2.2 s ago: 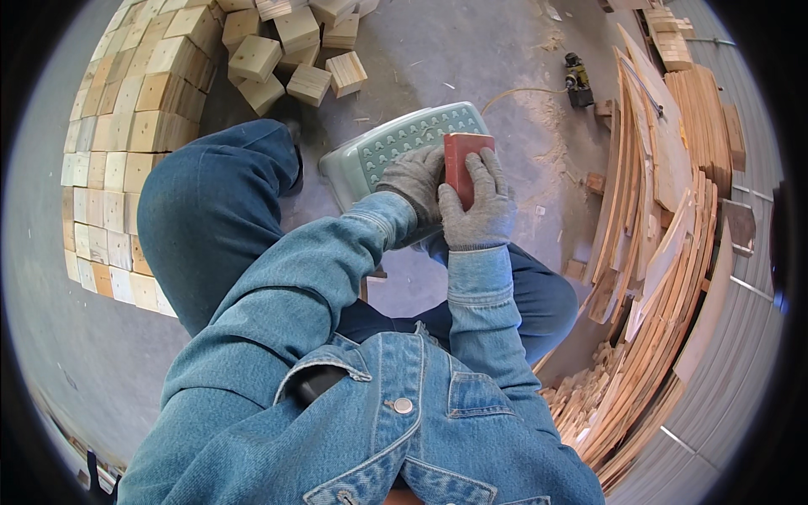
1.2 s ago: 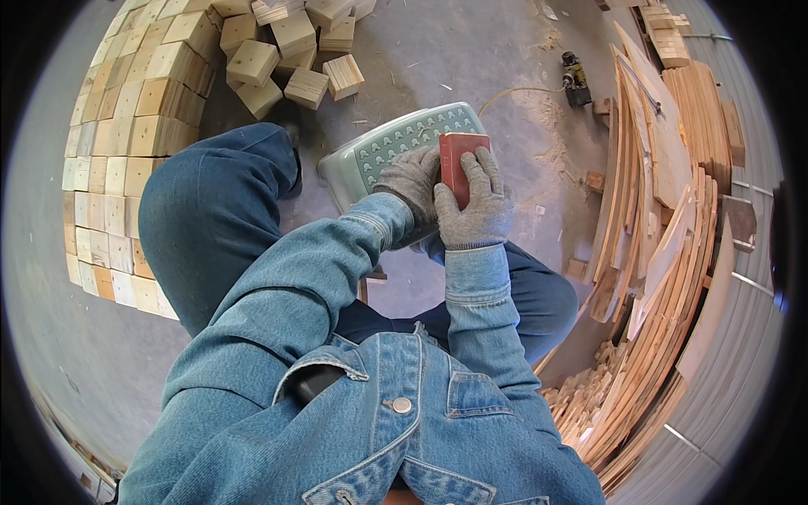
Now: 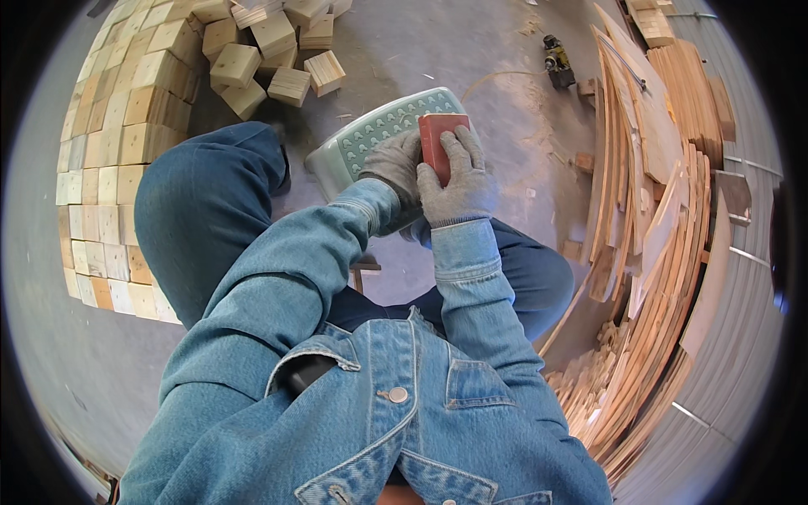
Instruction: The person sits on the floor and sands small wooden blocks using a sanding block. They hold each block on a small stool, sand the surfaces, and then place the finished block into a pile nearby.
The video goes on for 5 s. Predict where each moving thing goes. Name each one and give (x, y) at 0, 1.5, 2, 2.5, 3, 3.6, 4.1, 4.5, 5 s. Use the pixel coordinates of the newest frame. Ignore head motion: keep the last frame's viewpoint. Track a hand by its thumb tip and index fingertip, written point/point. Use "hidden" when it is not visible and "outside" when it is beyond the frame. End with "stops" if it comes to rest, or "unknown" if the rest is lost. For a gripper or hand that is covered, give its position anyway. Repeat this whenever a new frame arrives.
red sanding block: (443, 146) (461, 112) (482, 202) (462, 185) (448, 177) (446, 203) (446, 196) (453, 202) (452, 201)
small wooden block: hidden (437, 165) (448, 168) (448, 171) (446, 147) (426, 148) (431, 151) (440, 159) (437, 158)
left hand: (443, 178)/(435, 133) (440, 191)/(433, 138) (449, 189)/(434, 137) (427, 170)/(413, 132) (407, 151)/(398, 114) (384, 173)/(372, 143) (397, 185)/(390, 140) (408, 193)/(400, 152) (412, 145)/(399, 109)
right hand: (424, 171)/(446, 137) (445, 132)/(467, 104) (464, 209)/(493, 187) (461, 186)/(469, 167) (447, 181)/(460, 161) (438, 207)/(457, 185) (440, 202)/(457, 181) (446, 206)/(462, 187) (445, 206)/(461, 186)

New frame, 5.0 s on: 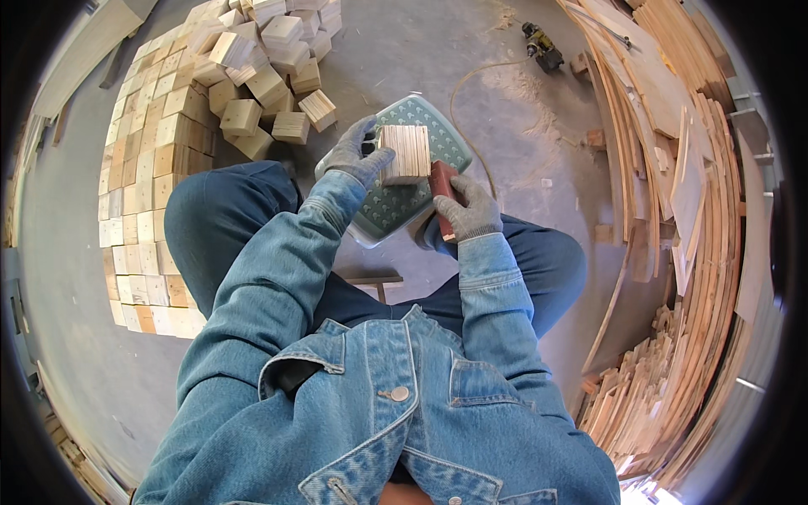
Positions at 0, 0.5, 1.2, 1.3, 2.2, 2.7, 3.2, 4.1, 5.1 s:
left hand: (390, 151)/(375, 123) (394, 153)/(382, 126) (382, 137)/(380, 133) (382, 137)/(381, 133) (354, 118)/(352, 115) (349, 123)/(349, 128) (371, 143)/(369, 132) (366, 132)/(365, 130) (333, 119)/(323, 107)

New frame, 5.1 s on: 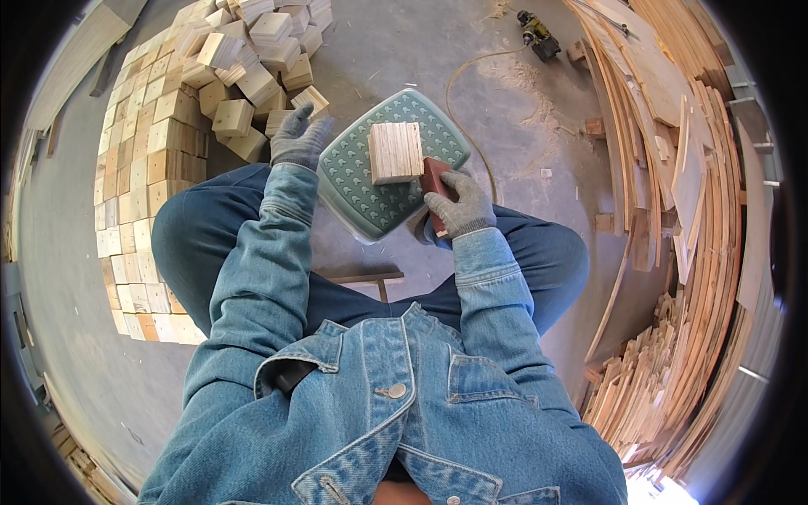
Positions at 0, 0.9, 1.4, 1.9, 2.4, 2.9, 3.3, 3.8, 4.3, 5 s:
red sanding block: (437, 192) hidden hidden (437, 193) (436, 191) (447, 182) (441, 184) (431, 186) (430, 168) (432, 186)
left hand: (326, 117)/(314, 105) (313, 106)/(327, 103) (337, 126)/(316, 100) (343, 125)/(342, 113) (371, 169)/(344, 114) (405, 182)/(380, 123) (403, 181)/(380, 126) (402, 179)/(379, 128) (403, 183)/(385, 135) (409, 184)/(392, 141)

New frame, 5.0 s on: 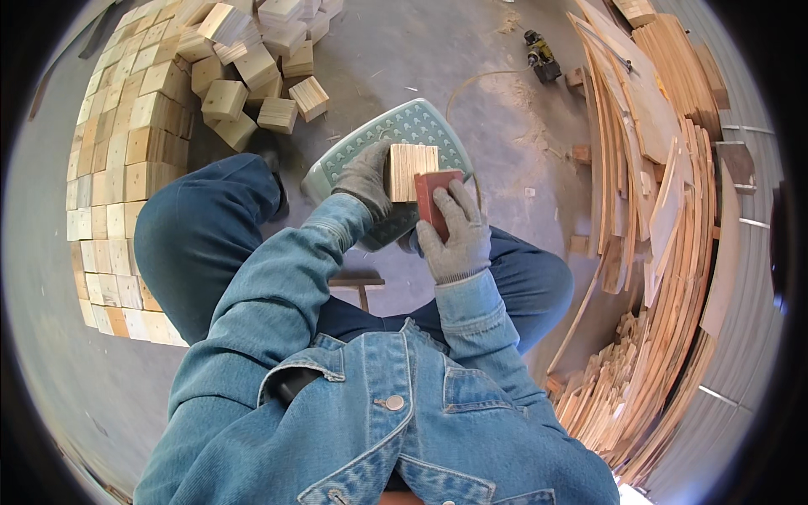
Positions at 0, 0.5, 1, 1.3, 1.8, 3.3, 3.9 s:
red sanding block: (439, 205) (443, 191) (441, 122) (425, 209) (419, 203) (422, 182) (414, 152)
right hand: (426, 225)/(440, 189) (426, 210)/(443, 175) (427, 149)/(440, 120) (412, 232)/(420, 198) (406, 225)/(413, 193) (404, 203)/(413, 170) (403, 176)/(410, 143)

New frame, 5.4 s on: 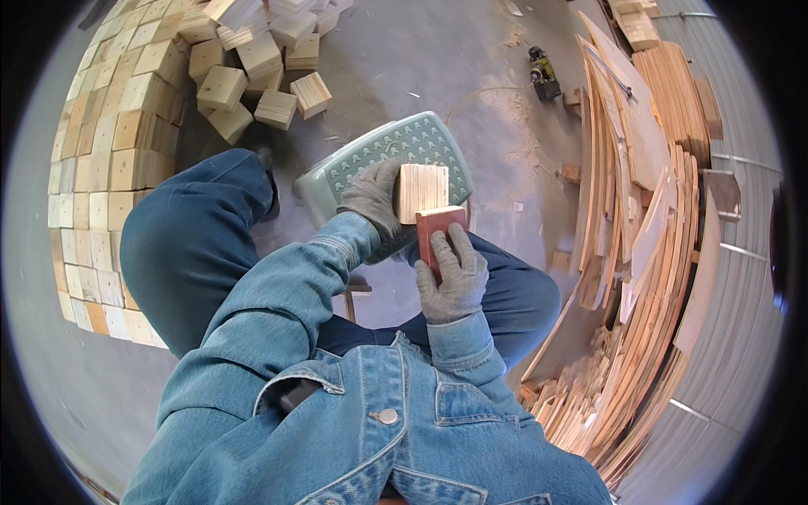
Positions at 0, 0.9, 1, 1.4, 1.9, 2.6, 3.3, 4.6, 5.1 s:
red sanding block: (442, 240) (460, 161) (462, 136) (423, 230) (475, 159) (439, 200) (435, 211) (445, 199) (451, 198)
small wooden block: (423, 193) (422, 192) (423, 191) (425, 185) (424, 192) (409, 174) (411, 173) stops
left hand: (419, 216)/(402, 162) (420, 216)/(404, 164) (419, 213)/(403, 163) (417, 215)/(401, 162) (416, 218)/(403, 162) (399, 209)/(384, 158) (397, 213)/(390, 166) (382, 256)/(376, 244) (373, 215)/(376, 183)
right hand: (426, 263)/(437, 233) (443, 182)/(457, 154) (447, 153)/(461, 128) (410, 253)/(420, 221) (457, 173)/(478, 147) (432, 204)/(445, 181) (430, 214)/(444, 192) (438, 206)/(456, 184) (442, 205)/(462, 184)

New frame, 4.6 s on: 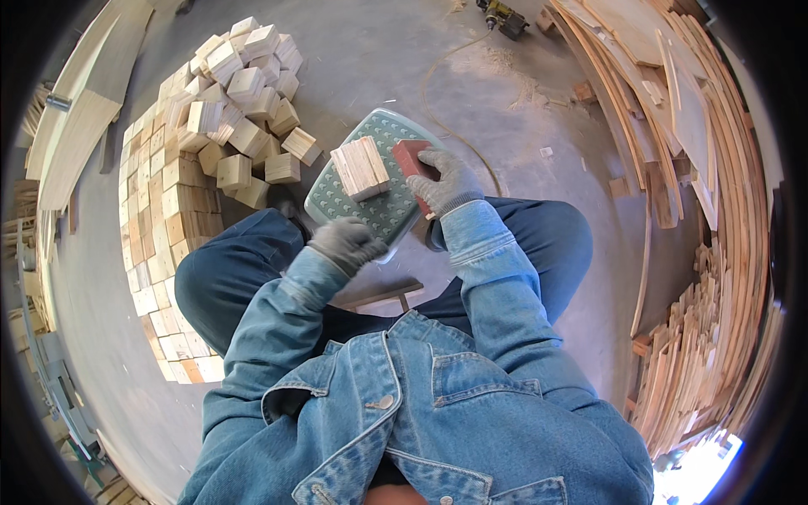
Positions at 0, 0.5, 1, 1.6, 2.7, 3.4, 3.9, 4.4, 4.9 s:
red sanding block: (418, 174) (420, 171) (406, 181) (389, 121) (383, 205) (386, 205) (380, 154) (376, 119) (435, 187)
small wooden block: (360, 168) (360, 168) (369, 164) (379, 164) (383, 162) (383, 164) (373, 172) (382, 165) (381, 165)
left hand: (375, 247)/(369, 239) (354, 216)/(341, 190) (388, 190)/(355, 143) (388, 188)/(357, 148) (386, 190)/(356, 153) (387, 190)/(356, 151) (389, 189)/(356, 150) (391, 191)/(359, 154) (387, 184)/(361, 152)
right hand: (412, 183)/(423, 156) (413, 181)/(427, 154) (398, 208)/(403, 174) (380, 147)/(386, 119) (383, 230)/(375, 198) (386, 233)/(378, 201) (381, 179)/(376, 146) (377, 142)/(378, 115) (429, 198)/(439, 166)

